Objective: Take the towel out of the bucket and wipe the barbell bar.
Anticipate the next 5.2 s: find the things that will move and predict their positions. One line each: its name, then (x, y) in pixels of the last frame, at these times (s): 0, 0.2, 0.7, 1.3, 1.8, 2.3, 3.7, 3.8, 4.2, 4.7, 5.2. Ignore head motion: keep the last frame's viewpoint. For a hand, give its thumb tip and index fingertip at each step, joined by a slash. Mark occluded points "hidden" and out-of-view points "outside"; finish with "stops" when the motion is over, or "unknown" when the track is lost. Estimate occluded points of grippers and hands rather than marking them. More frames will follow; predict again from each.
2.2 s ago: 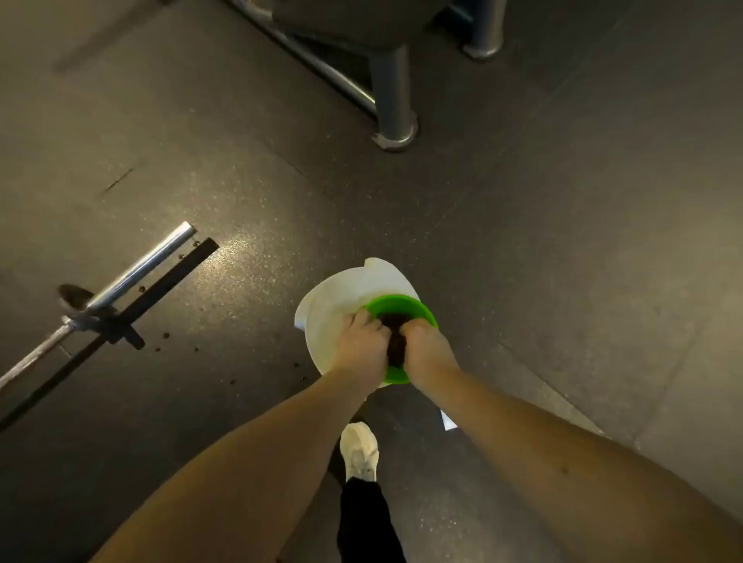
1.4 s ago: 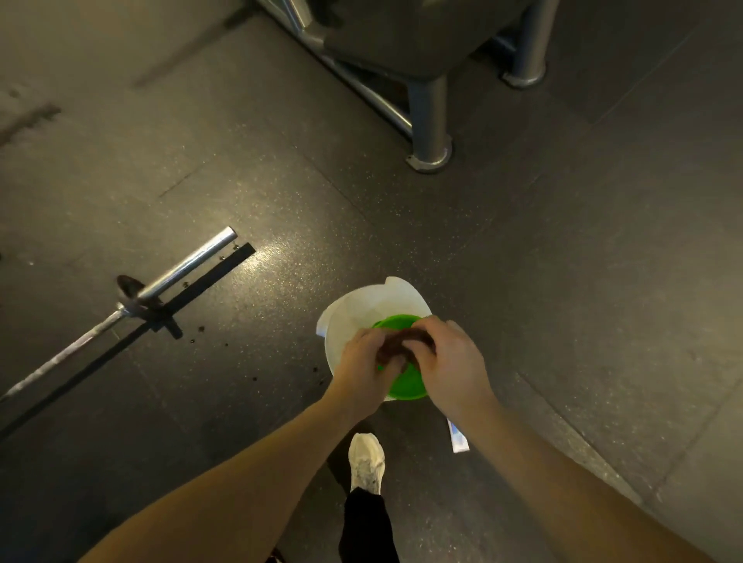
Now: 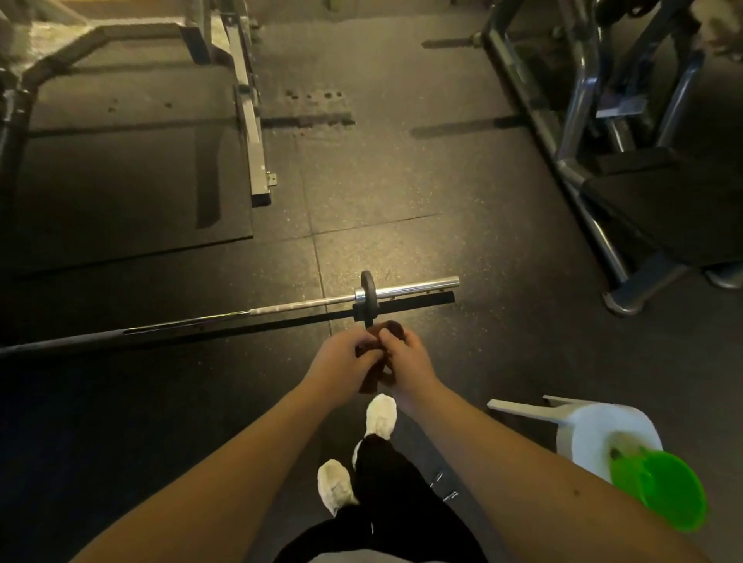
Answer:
reddish-brown towel: (378, 352) (378, 320) (383, 304) (396, 300) (402, 301) (387, 305) (403, 313) (429, 311) (449, 309) (430, 310) (407, 311)
steel barbell with black weight plate: (358, 297) (358, 297) (358, 297) (374, 296) (373, 301) (371, 313) stops
left hand: (378, 351)/(381, 341) (373, 316)/(374, 310) (377, 299)/(378, 298) (377, 292)/(371, 273) (375, 299)/(372, 282) (375, 317)/(372, 293) (377, 330)/(375, 305) stops
right hand: (382, 337)/(382, 329) (386, 307)/(387, 299) (390, 294)/(389, 289) (403, 297)/(410, 294) (409, 299)/(411, 295) (386, 309)/(385, 302) (400, 319)/(399, 306) (427, 309)/(430, 300) (437, 308)/(438, 308) (428, 318)/(429, 305) (399, 321)/(400, 310)

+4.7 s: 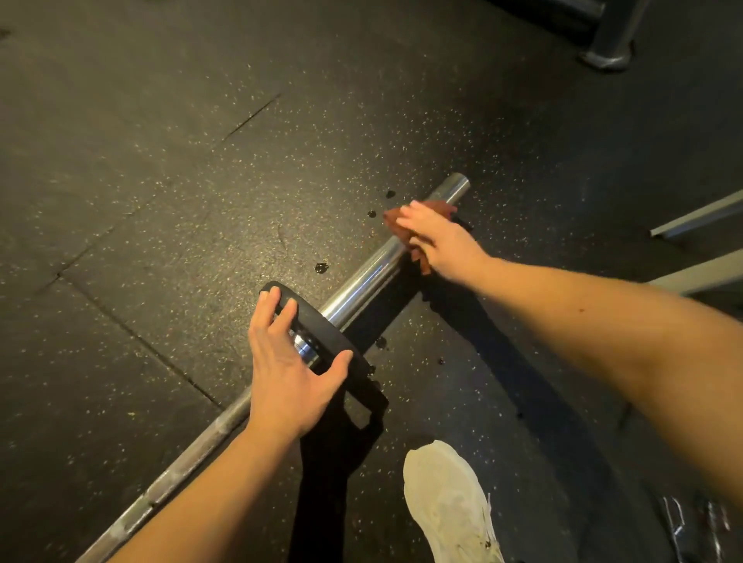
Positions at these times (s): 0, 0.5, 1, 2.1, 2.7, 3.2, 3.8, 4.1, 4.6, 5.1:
reddish-brown towel: (412, 224) (372, 260) (393, 235) (373, 233) (354, 198) (286, 243) (291, 213) (294, 187) (240, 220) (299, 188)
steel barbell with black weight plate: (313, 337) (309, 334) (302, 326) (306, 312) (271, 287) (255, 278) (229, 257) (214, 252) (205, 231) (207, 237)
left hand: (345, 355)/(290, 299) (339, 346)/(284, 293) (330, 336)/(276, 285) (352, 339)/(289, 273) (309, 299)/(238, 250) (295, 292)/(228, 244) (233, 236)/(189, 215) (247, 262)/(182, 195) (242, 251)/(175, 193) (232, 252)/(181, 198)
right hand: (421, 240)/(402, 215) (372, 295)/(355, 272) (399, 263)/(384, 244) (366, 254)/(361, 234) (364, 206)/(360, 183) (297, 276)/(280, 258) (287, 201)/(284, 194) (289, 172)/(288, 167) (243, 228)/(237, 222) (294, 178)/(288, 174)

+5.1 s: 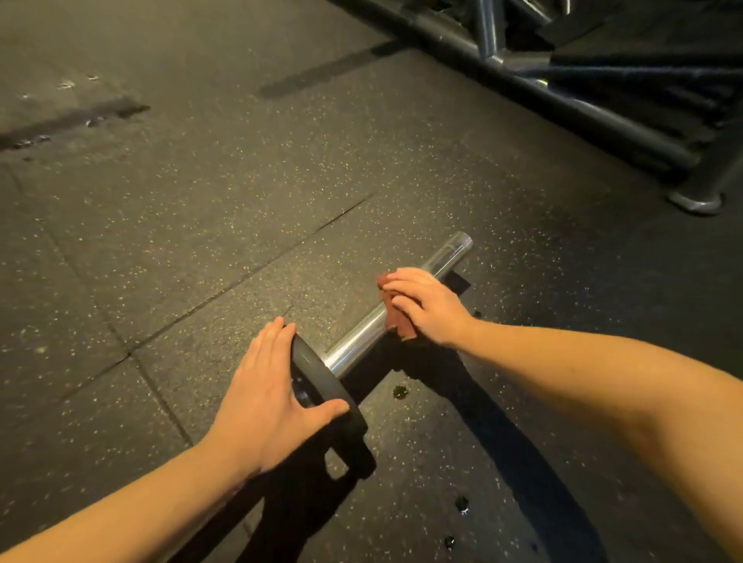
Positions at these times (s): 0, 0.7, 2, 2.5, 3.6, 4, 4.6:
reddish-brown towel: (397, 309) (352, 326) (396, 237) (300, 294) (294, 283) (386, 204) (358, 228)
steel barbell with black weight plate: (316, 376) (320, 375) (286, 342) (264, 328) (258, 320) stops
left hand: (347, 408)/(292, 320) (364, 405)/(304, 342) (329, 363)/(265, 286) (296, 339)/(239, 268) (280, 304)/(237, 260) (277, 316)/(233, 262) (279, 311)/(235, 261)
right hand: (396, 300)/(387, 291) (355, 341)/(339, 323) (397, 243)/(390, 225) (305, 329)/(287, 302) (295, 310)/(282, 281) (393, 203)/(393, 189) (367, 234)/(359, 216)

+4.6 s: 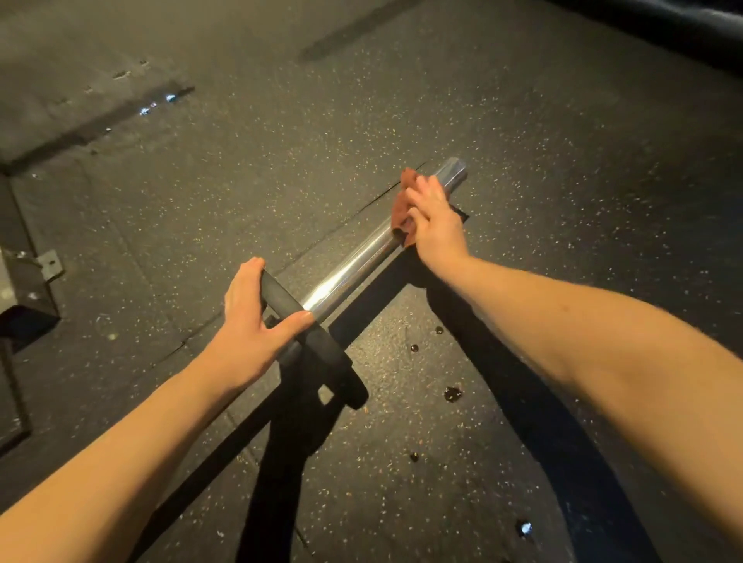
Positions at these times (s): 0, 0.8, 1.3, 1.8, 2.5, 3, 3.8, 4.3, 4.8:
reddish-brown towel: (405, 209) (336, 304) (337, 363) (302, 351) (319, 360) (328, 404) (357, 497) (374, 555) (387, 560)
steel barbell with black weight plate: (294, 325) (306, 347) (295, 374) (276, 378) (275, 392) (323, 414) (351, 436) (390, 506) (391, 524)
left hand: (313, 316)/(268, 256) (330, 358)/(277, 282) (290, 365)/(267, 296) (248, 437)/(221, 419) (257, 416)/(232, 422) (296, 441)/(286, 437) (315, 470)/(301, 483) (347, 526)/(328, 546) (361, 543)/outside
right hand: (416, 215)/(406, 194) (356, 339)/(326, 323) (336, 324)/(312, 314) (280, 398)/(263, 369) (276, 396)/(265, 359) (354, 486)/(327, 422) (364, 516)/(358, 461) (389, 534)/(395, 521) (393, 551)/(397, 538)

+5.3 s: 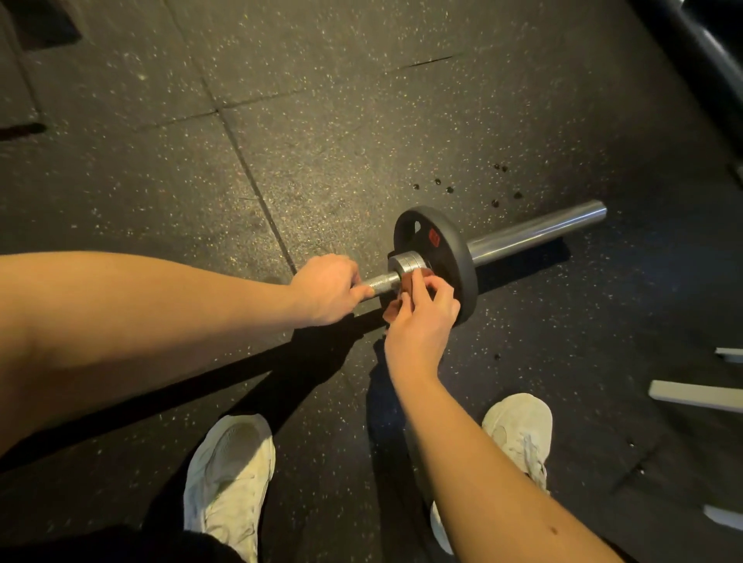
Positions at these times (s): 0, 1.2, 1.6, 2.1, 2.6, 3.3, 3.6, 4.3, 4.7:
reddish-brown towel: (404, 296) (403, 302) (379, 324) (407, 338) (482, 338) (357, 288) (358, 282) (336, 294) (316, 299)
left hand: (374, 287)/(353, 293) (369, 295)/(350, 288) (368, 289)/(353, 285) (338, 300)/(337, 256) (279, 311)/(285, 258) (301, 326)/(280, 306) (278, 317)/(268, 299) (270, 312)/(265, 300) (270, 314)/(266, 301)
right hand: (403, 296)/(412, 266) (401, 307)/(414, 275) (400, 313)/(411, 298) (421, 316)/(415, 293) (460, 298)/(429, 277) (353, 298)/(358, 281) (354, 295)/(359, 276) (341, 298)/(329, 283) (331, 307)/(309, 290)

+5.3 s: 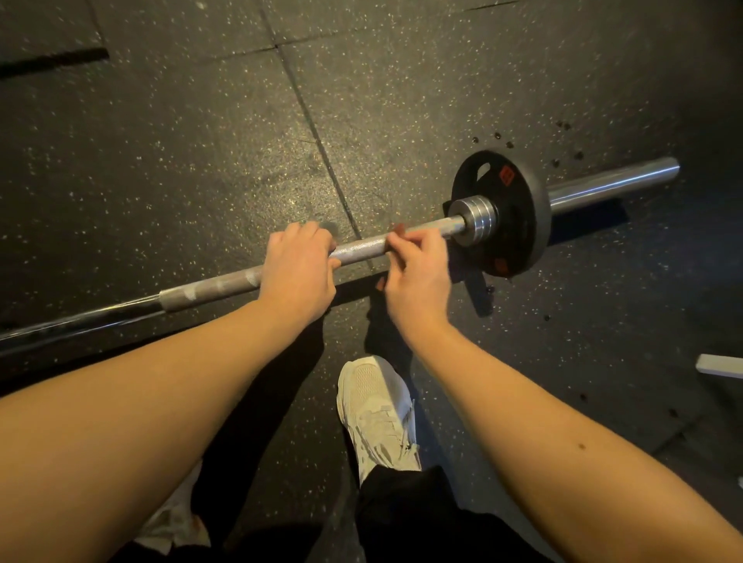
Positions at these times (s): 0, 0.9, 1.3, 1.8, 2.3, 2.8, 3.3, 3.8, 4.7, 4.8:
reddish-brown towel: (397, 241) (382, 249) (365, 241) (352, 244) (383, 238) (338, 244) (371, 240) (399, 234) (312, 251) (344, 245)
left hand: (336, 253)/(330, 241) (333, 253)/(328, 241) (334, 252)/(328, 239) (291, 270)/(279, 256) (295, 268)/(276, 255) (293, 267)/(277, 257) (294, 268)/(278, 258) (296, 268)/(279, 259) (290, 271)/(274, 260) (289, 271)/(273, 261)
right hand: (390, 255)/(392, 235) (377, 261)/(379, 244) (362, 262)/(358, 246) (364, 259)/(352, 245) (392, 251)/(383, 240) (347, 273)/(335, 262) (374, 253)/(371, 242) (398, 247)/(398, 232) (319, 283)/(305, 259) (354, 269)/(341, 248)

